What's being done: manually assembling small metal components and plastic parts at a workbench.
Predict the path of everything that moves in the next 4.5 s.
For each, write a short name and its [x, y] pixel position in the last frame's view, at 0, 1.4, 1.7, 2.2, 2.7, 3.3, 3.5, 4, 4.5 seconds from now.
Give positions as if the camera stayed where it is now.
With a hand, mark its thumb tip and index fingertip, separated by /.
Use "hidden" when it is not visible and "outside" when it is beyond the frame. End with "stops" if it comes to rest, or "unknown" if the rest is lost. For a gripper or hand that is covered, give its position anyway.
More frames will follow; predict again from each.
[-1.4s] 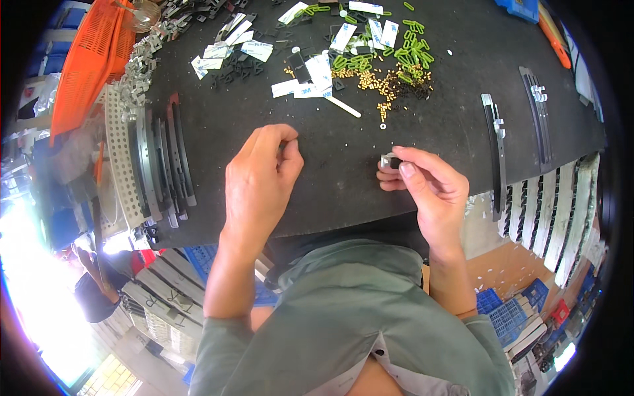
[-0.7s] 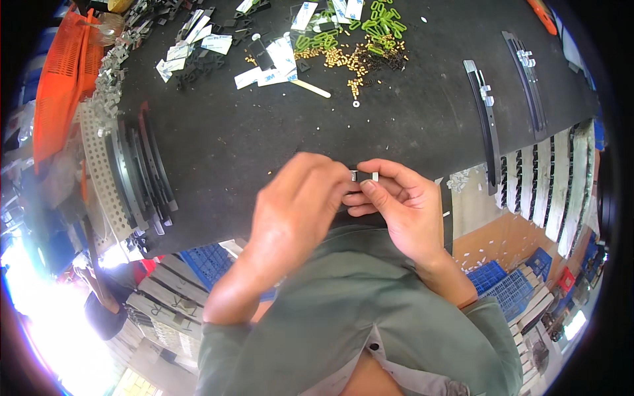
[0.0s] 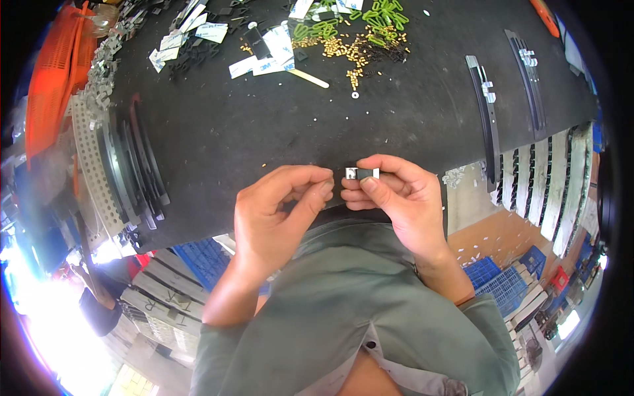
small black and silver clip: [363, 173] [397, 112] [404, 108] [397, 112] [391, 116] [343, 145] [331, 155] [334, 137] [336, 121]
left hand: [322, 188]/[324, 176] [271, 171]/[266, 166] [313, 118]/[308, 112] [338, 84]/[335, 75] [372, 138]/[371, 128] [333, 158]/[326, 154] [325, 167]/[314, 168] [312, 161]/[302, 148] [283, 187]/[274, 177]
right hand: [369, 179]/[358, 160] [408, 120]/[401, 101] [410, 121]/[406, 95] [403, 129]/[401, 101] [382, 143]/[386, 116] [368, 150]/[350, 131] [359, 152]/[338, 138] [339, 145]/[324, 135] [355, 120]/[341, 110]

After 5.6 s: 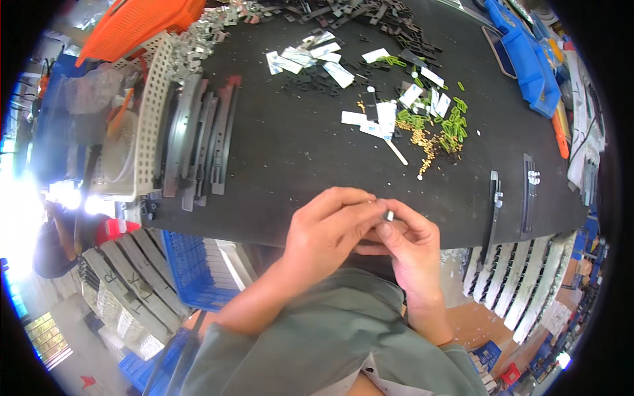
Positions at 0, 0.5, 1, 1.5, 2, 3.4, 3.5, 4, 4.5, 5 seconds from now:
small black and silver clip: [386, 215] [386, 208] [394, 207] [418, 208] [405, 205] [385, 215] [386, 215] [387, 213] [401, 213] [445, 195]
short grey metal strip with a hole: hidden hidden hidden [329, 208] [335, 209] [353, 219] [354, 219] [351, 219] [363, 216] [415, 186]
left hand: [370, 217]/[380, 204] [304, 42]/[292, 32] [307, 194]/[300, 191] [298, 210]/[296, 188] [340, 224]/[341, 204] [372, 169]/[370, 145] [372, 111]/[367, 94] [397, 65]/[397, 56] [290, 190]/[284, 185] [313, 131]/[311, 119]
right hand: [388, 222]/[381, 198] [387, 209]/[384, 199] [393, 209]/[393, 197] [418, 211]/[418, 198] [405, 207]/[402, 195] [384, 220]/[384, 211] [383, 219]/[385, 210] [384, 216]/[381, 209] [399, 214]/[399, 207] [446, 196]/[444, 187]

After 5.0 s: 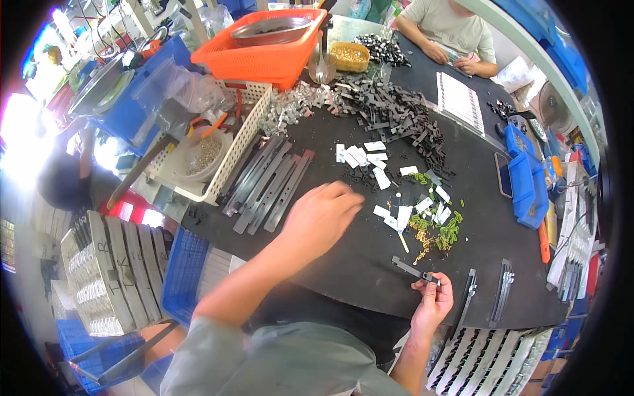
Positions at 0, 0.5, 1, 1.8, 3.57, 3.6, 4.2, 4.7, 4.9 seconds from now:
small black and silver clip: [431, 279] [428, 274] [431, 270] [427, 275] [428, 279] [429, 278] [417, 284] [408, 288] [403, 294]
short grey metal strip with a hole: [410, 269] [407, 264] [412, 261] [404, 264] [407, 269] [407, 269] [389, 278] [377, 283] [374, 284]
left hand: [357, 211]/[358, 202] [409, 176]/[408, 175] [394, 209]/[401, 200] [311, 252]/[314, 246] [312, 243]/[313, 236] [312, 243]/[312, 236] [363, 283]/[371, 258] [352, 285]/[353, 272] [349, 288]/[353, 271]
right hand: [432, 280]/[432, 273] [430, 276]/[428, 271] [433, 272]/[431, 265] [427, 277]/[429, 269] [428, 279]/[429, 274] [428, 280]/[429, 274] [416, 284]/[417, 277] [405, 288]/[407, 281] [402, 293]/[404, 286]

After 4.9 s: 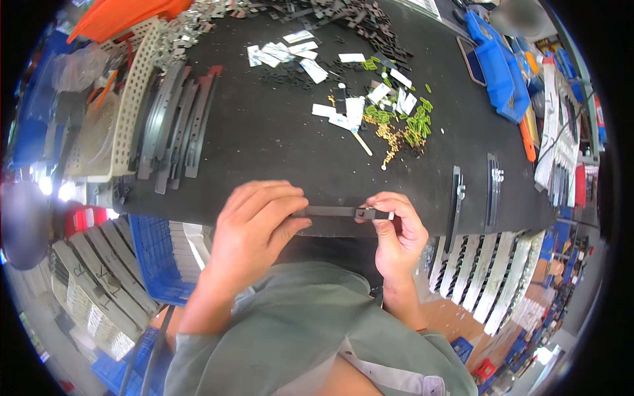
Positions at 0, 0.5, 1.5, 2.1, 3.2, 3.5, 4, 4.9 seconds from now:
small black and silver clip: [377, 215] [368, 239] [422, 205] [452, 196] [446, 190] stops
short grey metal strip with a hole: [335, 211] [355, 204] [386, 193] [431, 178] [422, 172] [420, 170] [423, 172] [423, 177]
black plastic end piece: hidden hidden [352, 184] [406, 155] [397, 152] [394, 150] [398, 152] [397, 158]
left hand: [305, 223]/[301, 202] [342, 244]/[352, 229] [196, 129]/[212, 112] [299, 212]/[312, 195] [331, 86]/[332, 82] [316, 92]/[320, 88] [274, 134]/[278, 126] [315, 219]/[320, 208]
right hand: [375, 214]/[376, 204] [366, 233]/[367, 225] [420, 206]/[422, 201] [451, 199]/[453, 190] [444, 192]/[446, 184] [442, 189]/[445, 181] [445, 192]/[447, 182] [441, 196]/[443, 190]

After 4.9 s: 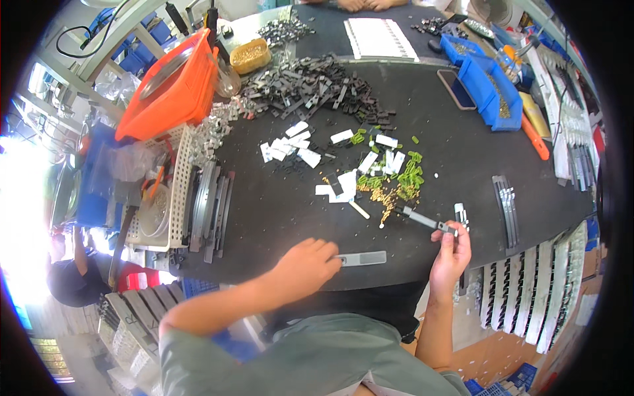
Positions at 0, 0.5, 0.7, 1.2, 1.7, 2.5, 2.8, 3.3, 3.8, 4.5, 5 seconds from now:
small black and silver clip: [449, 230] [432, 239] [426, 245] [416, 248] [391, 260] hidden hidden hidden hidden hidden hidden
short grey metal strip with a hole: [426, 221] [398, 237] [393, 244] [381, 251] hidden hidden hidden hidden hidden hidden hidden
black plastic end piece: [399, 210] [371, 233] [366, 242] hidden hidden hidden hidden hidden hidden hidden hidden
long slotted metal plate: [340, 260] [318, 234] [312, 242] [315, 247] [327, 265] [352, 281] [334, 264] [380, 266] [400, 259] [380, 257] [389, 257]
left hand: [331, 274]/[333, 264] [305, 243]/[304, 238] [301, 249]/[301, 242] [302, 255]/[302, 249] [319, 274]/[321, 265] [333, 284]/[329, 277] [327, 274]/[320, 268] [362, 281]/[361, 273] [370, 223]/[362, 219] [386, 113]/[386, 112] [379, 271]/[391, 257]
right hand: [447, 233]/[448, 227] [430, 242]/[431, 232] [426, 246]/[427, 237] [413, 252]/[412, 244] [385, 265]/[385, 254] [384, 292]/[387, 276] [378, 265]/[376, 253] [406, 263]/[410, 243] [410, 261]/[413, 247] [398, 249]/[397, 236] [402, 260]/[402, 247]

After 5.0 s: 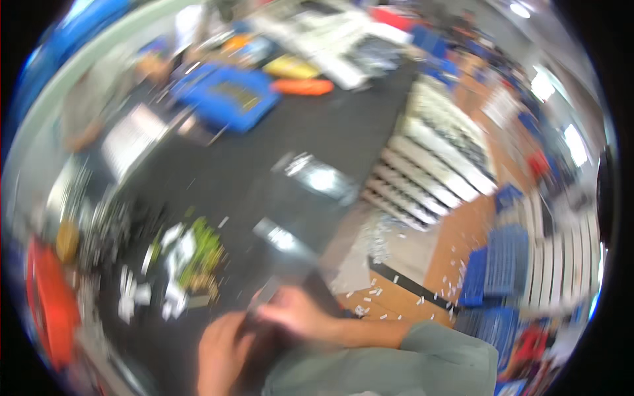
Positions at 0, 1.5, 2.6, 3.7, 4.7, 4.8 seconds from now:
long slotted metal plate: [248, 317] [215, 353] stops
flat black adhesive pad: hidden hidden [236, 345] [252, 326] hidden hidden
left hand: [250, 333]/[245, 318] [223, 348]/[222, 341] [230, 358]/[231, 347] [262, 361]/[237, 343] [229, 349]/[220, 339] [230, 347]/[220, 338]
right hand: [261, 308]/[254, 298] [230, 343]/[228, 336] [236, 333]/[238, 343] [263, 310]/[275, 313] [240, 384]/[216, 372] [241, 382]/[217, 370]

